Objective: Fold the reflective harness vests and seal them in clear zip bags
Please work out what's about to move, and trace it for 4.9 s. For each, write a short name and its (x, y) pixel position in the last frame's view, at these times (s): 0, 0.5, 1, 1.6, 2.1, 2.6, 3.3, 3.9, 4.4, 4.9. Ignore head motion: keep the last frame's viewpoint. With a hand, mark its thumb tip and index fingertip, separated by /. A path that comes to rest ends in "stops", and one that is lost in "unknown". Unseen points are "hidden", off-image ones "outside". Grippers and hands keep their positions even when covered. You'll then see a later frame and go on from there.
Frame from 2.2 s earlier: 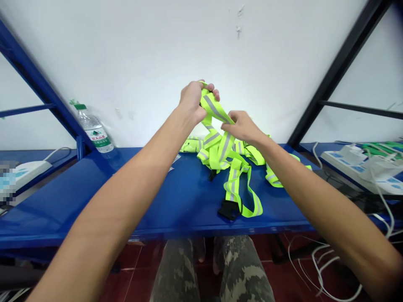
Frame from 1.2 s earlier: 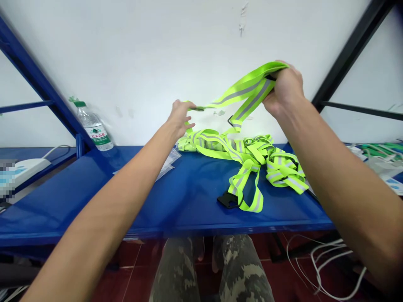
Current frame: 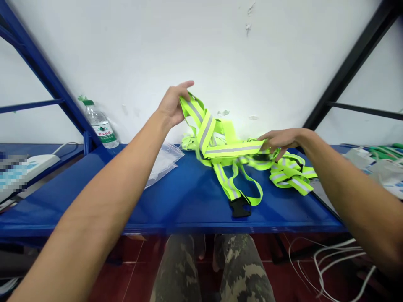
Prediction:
neon yellow reflective harness vest: (220, 151) (199, 137) (205, 143) (223, 165) (209, 157) (221, 157) (204, 152) (213, 166) (218, 158) (223, 159)
left hand: (190, 87)/(190, 83) (211, 54)/(210, 53) unknown

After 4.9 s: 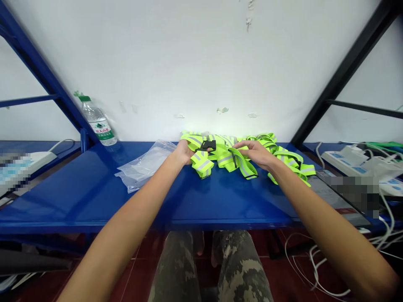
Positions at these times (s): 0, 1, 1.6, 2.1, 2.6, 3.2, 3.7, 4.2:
left hand: (199, 137)/(208, 140) (217, 132)/(216, 135) (220, 145)/(220, 142) (219, 145)/(217, 149) (218, 149)/(215, 158) (220, 152)/(212, 164) (223, 155)/(214, 167) (204, 128)/(206, 134)
right hand: (234, 151)/(233, 149) (244, 125)/(238, 131) (220, 139)/(224, 146) (222, 155)/(220, 154) (231, 144)/(229, 153) (229, 147)/(228, 157) (224, 148)/(226, 158) (236, 166)/(234, 160)

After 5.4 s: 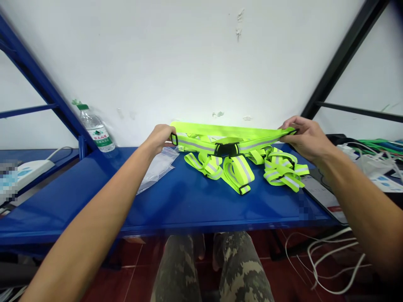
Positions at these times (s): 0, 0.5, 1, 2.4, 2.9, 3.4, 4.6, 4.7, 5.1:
neon yellow reflective harness vest: (227, 154) (224, 163) (224, 169) (211, 144) (225, 137) (238, 127) (210, 157) (209, 165) (214, 171)
left hand: (178, 135)/(177, 130) (182, 147)/(174, 146) (187, 148)/(186, 150) (207, 100)/(212, 93) (235, 121)/(207, 94) (203, 131)/(208, 127) (187, 169)/(185, 175) (185, 186)/(184, 185) (224, 188)/(215, 170)
right hand: (279, 142)/(279, 132) (261, 157)/(265, 159) unknown

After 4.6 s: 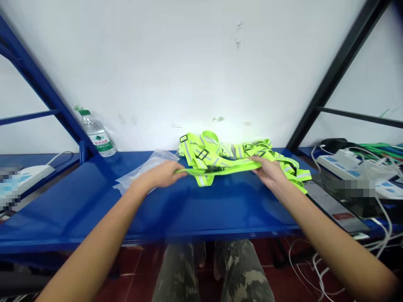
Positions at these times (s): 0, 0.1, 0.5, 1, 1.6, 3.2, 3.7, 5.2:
neon yellow reflective harness vest: (211, 162) (209, 171) (215, 177) (216, 177) stops
left hand: (187, 174)/(185, 181) (186, 192)/(184, 191) (225, 194)/(216, 175) (226, 201)/(218, 191) (227, 202)/(234, 181) (218, 160)/(218, 156) (213, 148)/(218, 142) (222, 144)/(221, 137)
right hand: (248, 158)/(253, 154) (245, 169)/(248, 167) (257, 172)/(253, 173) (241, 180)/(247, 175) (236, 182)/(244, 177) (260, 172)/(279, 160) (222, 157)/(230, 160) (229, 156)/(232, 145)

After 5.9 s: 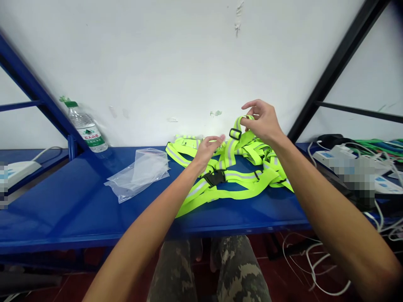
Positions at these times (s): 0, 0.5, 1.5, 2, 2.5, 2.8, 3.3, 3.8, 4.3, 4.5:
neon yellow reflective harness vest: (222, 172) (218, 171) (218, 169) (218, 168) (219, 168) (216, 167) (210, 170) (215, 176) stops
left hand: (224, 139)/(220, 140) (219, 145)/(223, 131) (211, 145)/(206, 141) (224, 136)/(220, 133) (202, 141)/(206, 130) (214, 131)/(215, 133) (200, 128)/(201, 114) (209, 192)/(211, 169) (204, 176)/(213, 167) (202, 186)/(214, 176)
right hand: (240, 121)/(239, 110) (231, 132)/(231, 137) (222, 145)/(221, 135) (224, 141)/(221, 139) (218, 151)/(222, 148) (221, 154)/(224, 135) (225, 167)/(224, 164) (233, 163)/(228, 162) (230, 180)/(222, 170) (240, 181)/(230, 177)

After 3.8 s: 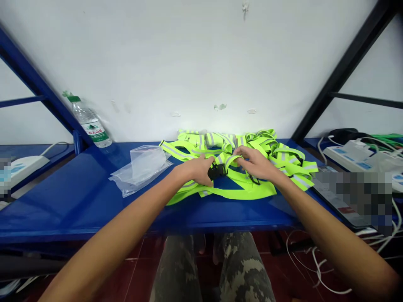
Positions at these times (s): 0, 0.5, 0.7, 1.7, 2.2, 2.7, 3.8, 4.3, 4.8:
neon yellow reflective harness vest: (219, 172) (218, 173) (220, 174) (219, 169) (219, 166) (219, 156) (217, 165) (215, 165) (209, 165)
left hand: (212, 188)/(214, 164) (208, 172)/(216, 162) (205, 182)/(218, 172) (211, 174)/(207, 162) (209, 180)/(199, 170) (200, 163)/(192, 164) (226, 177)/(227, 170) (231, 182)/(232, 173) (229, 191)/(230, 188)
right hand: (237, 159)/(233, 158) (234, 176)/(226, 165) (245, 178)/(234, 173) (225, 190)/(228, 166) (254, 169)/(243, 161) (257, 166)/(250, 155) (258, 169)/(264, 159) (238, 165)/(236, 167) (233, 180)/(219, 172)

